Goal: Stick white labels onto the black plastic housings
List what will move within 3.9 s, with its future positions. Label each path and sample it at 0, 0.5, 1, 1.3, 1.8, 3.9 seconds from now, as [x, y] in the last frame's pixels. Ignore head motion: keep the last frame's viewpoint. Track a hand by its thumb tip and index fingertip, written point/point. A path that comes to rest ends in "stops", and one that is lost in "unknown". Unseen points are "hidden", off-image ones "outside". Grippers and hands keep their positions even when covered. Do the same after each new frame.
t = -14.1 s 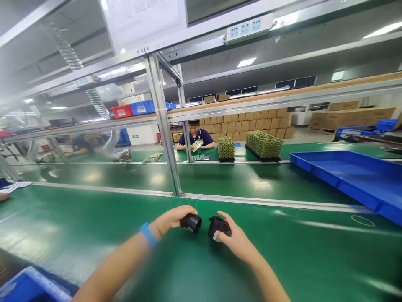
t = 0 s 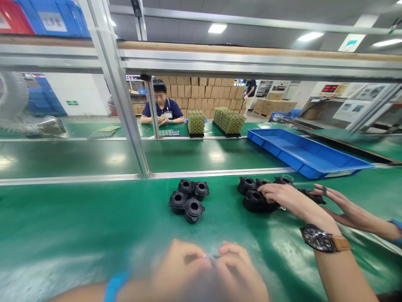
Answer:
white label sheet: [212, 270] [220, 275] [212, 271] [209, 268] [209, 271] hidden
small white label: hidden hidden [243, 236] [236, 232] [232, 234] hidden
left hand: [211, 264]/[209, 270] [201, 235]/[206, 247] [214, 268]/[210, 236] [204, 257]/[203, 237] [208, 255]/[205, 257] [199, 189]/[205, 173]
right hand: [220, 267]/[221, 268] [234, 283]/[235, 274] [232, 263]/[240, 244] [225, 260]/[234, 242] [231, 257]/[235, 244] unknown

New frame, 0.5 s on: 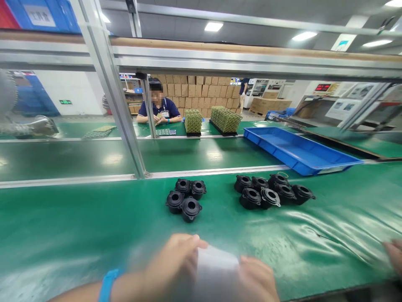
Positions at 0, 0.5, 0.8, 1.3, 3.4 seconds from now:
cluster of black plastic housings: [183, 200] [183, 200] [183, 200] [183, 200] [189, 205]
white label sheet: [217, 273] [209, 270] [206, 267] [206, 269] hidden
small white label: hidden [239, 234] [233, 229] [229, 231] hidden
left hand: [198, 234]/[203, 246] [211, 266]/[207, 235] [201, 255]/[200, 236] [205, 254]/[202, 256] [196, 189]/[202, 172]
right hand: [231, 280]/[232, 271] [228, 261]/[237, 242] [222, 257]/[231, 239] [227, 254]/[232, 241] unknown

